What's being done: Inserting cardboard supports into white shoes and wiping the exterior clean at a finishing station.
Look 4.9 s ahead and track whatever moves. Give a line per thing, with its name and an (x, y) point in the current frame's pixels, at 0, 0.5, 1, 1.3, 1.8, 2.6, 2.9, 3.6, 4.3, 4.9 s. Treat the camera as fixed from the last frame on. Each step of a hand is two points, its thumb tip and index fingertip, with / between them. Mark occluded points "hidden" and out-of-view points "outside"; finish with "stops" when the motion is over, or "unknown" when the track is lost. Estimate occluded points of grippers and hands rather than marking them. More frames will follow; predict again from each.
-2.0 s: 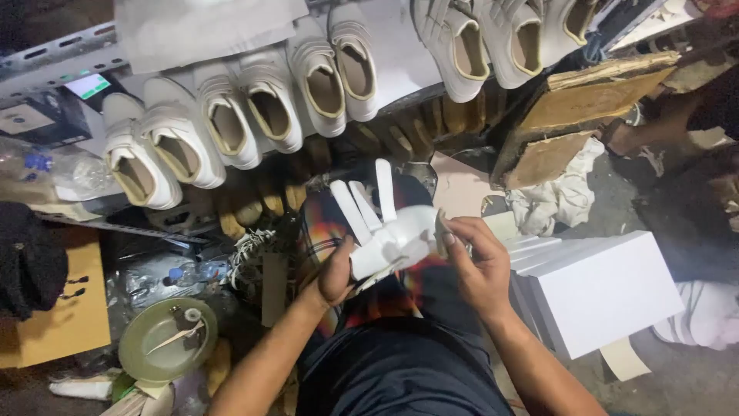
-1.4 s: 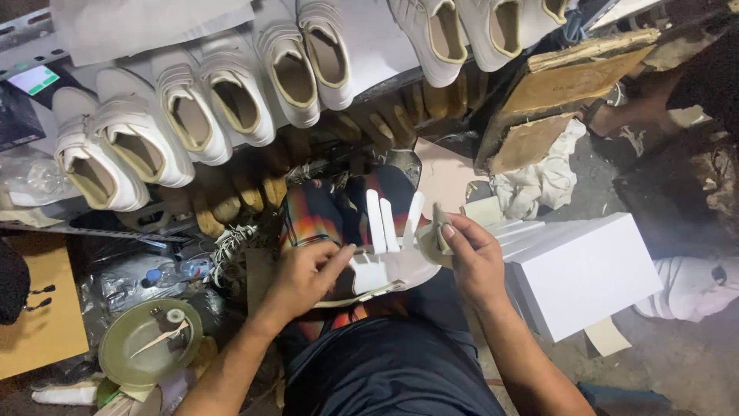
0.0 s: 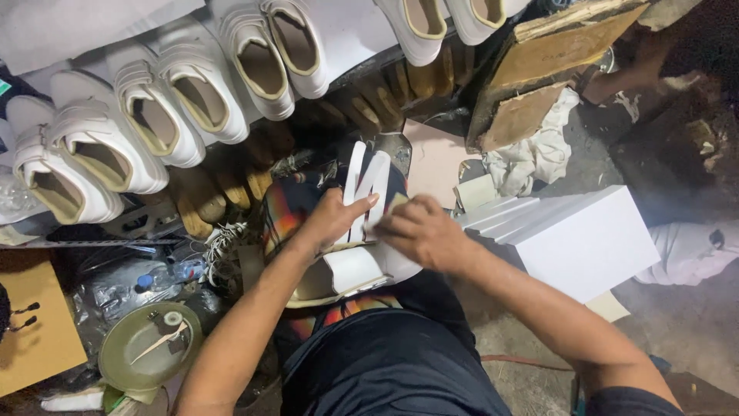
small beige cleaning pad: (393, 209) (384, 222) (389, 216) (390, 214) (393, 209) (386, 211) (395, 220) (380, 212) (392, 204) (396, 192)
left hand: (387, 200)/(371, 208) (388, 195)/(370, 205) (389, 195)/(380, 201) (378, 195)/(374, 202) (390, 195)/(379, 203) (379, 193)/(364, 212) (384, 195)/(363, 219) (379, 195)/(363, 216) (385, 208)/(384, 192) (384, 202)/(384, 191)
right hand: (383, 239)/(378, 237) (377, 245)/(373, 242) (380, 246)/(375, 244) (384, 241)/(376, 239) (385, 230)/(377, 224) (391, 219)/(380, 209) (395, 214)/(392, 203) (378, 214)/(376, 208) (391, 202)/(391, 195) (400, 206)/(392, 199)

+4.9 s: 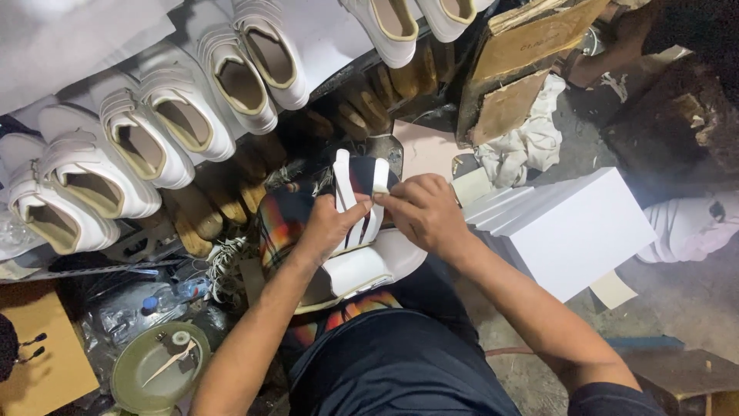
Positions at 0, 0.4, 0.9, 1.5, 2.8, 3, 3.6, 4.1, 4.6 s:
small beige cleaning pad: (383, 196) (398, 199) (390, 207) (407, 190) (396, 193) (393, 190) (387, 185) stops
left hand: (374, 207)/(373, 196) (374, 206)/(374, 200) (382, 221)/(382, 199) (380, 229)/(388, 199) (385, 231)/(394, 199) (384, 234)/(391, 204) (376, 221)/(376, 193) (375, 219)/(377, 195) (384, 239)/(383, 210)
right hand: (388, 210)/(380, 204) (385, 230)/(374, 226) (391, 217)/(381, 209) (397, 206)/(383, 195) (397, 202)/(381, 194) (394, 200)/(381, 191) (393, 190)/(381, 184) stops

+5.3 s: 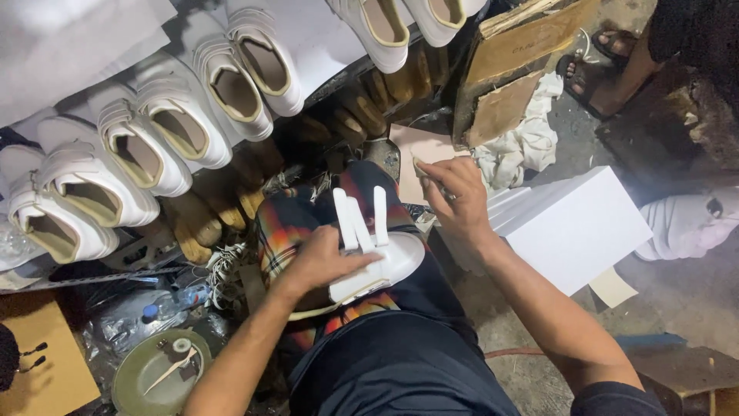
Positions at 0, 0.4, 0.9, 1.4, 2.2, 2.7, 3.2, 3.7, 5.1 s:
small beige cleaning pad: (423, 172) (386, 221) (377, 213) (383, 212) (375, 219) (382, 202) (381, 191) (378, 199) (412, 182)
left hand: (382, 262)/(352, 266) (364, 215)/(358, 212) (364, 209)/(357, 210) (365, 213)/(361, 209) (365, 212)/(362, 211) (361, 213)/(362, 214) (365, 227)/(357, 228) (369, 228)/(360, 224) (363, 227)/(355, 222)
right hand: (425, 179)/(418, 165) (386, 239)/(380, 234) (374, 235)/(366, 234) (375, 240)/(372, 238) (369, 250)/(365, 246) (371, 224)/(369, 222) (378, 208)/(369, 202) (375, 216)/(364, 209) (414, 184)/(405, 176)

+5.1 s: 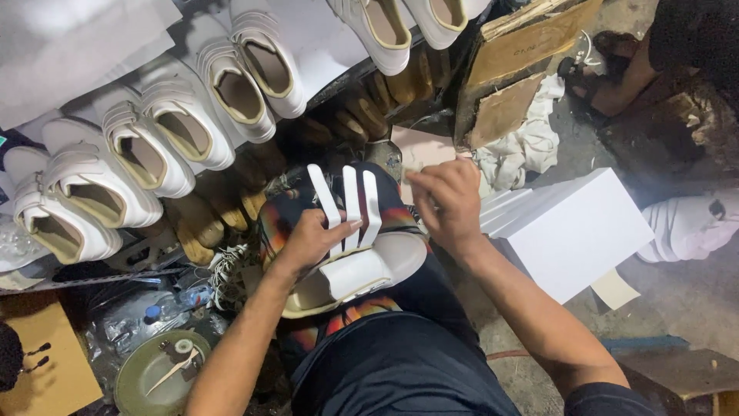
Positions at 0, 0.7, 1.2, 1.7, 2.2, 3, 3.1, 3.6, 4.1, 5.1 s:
small beige cleaning pad: (413, 183) (369, 219) (354, 242) (369, 205) (371, 203) (379, 216) (382, 209) (375, 199) stops
left hand: (365, 227)/(357, 223) (350, 211)/(343, 230) (351, 212)/(347, 227) (350, 210)/(350, 228) (346, 215)/(343, 235) (347, 203)/(346, 222) (348, 208)/(343, 230) (349, 210)/(347, 233) (352, 208)/(351, 222) (353, 203)/(352, 216)
right hand: (416, 185)/(407, 176) (364, 236)/(355, 229) (356, 256)/(347, 249) (362, 228)/(355, 221) (358, 236)/(359, 231) (357, 249)/(354, 244) (360, 242)/(357, 239) (364, 224)/(360, 220) stops

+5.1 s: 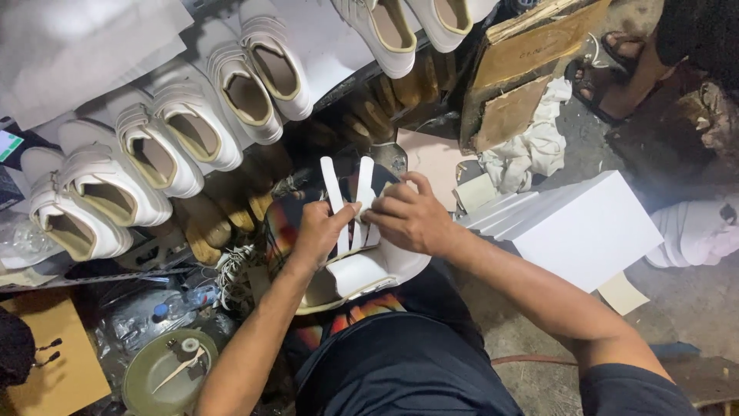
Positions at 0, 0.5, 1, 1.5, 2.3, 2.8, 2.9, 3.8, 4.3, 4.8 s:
small beige cleaning pad: (380, 199) (378, 207) (379, 205) (386, 192) (383, 186) (383, 180) (382, 183) (376, 175) (388, 165) (404, 155)
left hand: (359, 205)/(358, 217) (356, 207)/(353, 209) (360, 204)/(359, 205) (369, 210)/(361, 217) (367, 225)/(373, 196) (368, 232)/(375, 191) (371, 232)/(377, 191) (374, 226)/(373, 175) (357, 218)/(362, 167) (344, 199)/(348, 171)
right hand: (373, 222)/(367, 216) (382, 220)/(372, 211) (365, 234)/(361, 231) (374, 211)/(370, 207) (392, 196)/(380, 184) (397, 194)/(382, 180) (396, 197)/(381, 185) (389, 183)/(373, 174) (401, 177)/(386, 168) (418, 167)/(400, 158)

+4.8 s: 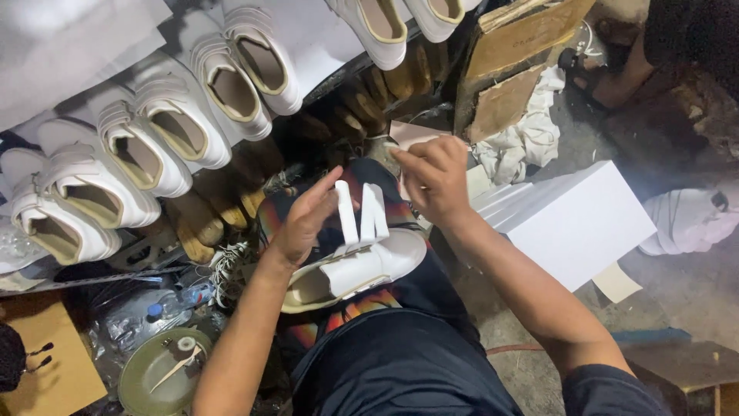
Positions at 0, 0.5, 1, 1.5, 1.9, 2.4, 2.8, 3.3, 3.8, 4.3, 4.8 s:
small beige cleaning pad: (395, 151) (399, 181) (339, 244) (336, 248) (346, 203) (338, 213) (383, 146) (337, 215) (346, 204) (334, 239) (337, 214)
left hand: (335, 197)/(339, 168) (351, 221)/(350, 220) (332, 205)/(329, 222) (333, 208)/(331, 226) (333, 212)/(335, 223) (326, 220)/(329, 216) (332, 218)/(338, 217) (332, 211)/(339, 218) (335, 212)/(341, 219) (327, 202)/(329, 201) (339, 232)/(330, 197)
right hand: (409, 163)/(391, 154) (407, 189)/(393, 177) (350, 254)/(337, 250) (350, 258)/(334, 253) (360, 215)/(349, 206) (347, 221)/(337, 208) (399, 129)/(391, 114) (344, 242)/(342, 237) (347, 234)/(341, 228) (347, 247)/(338, 243) (349, 220)/(341, 213)

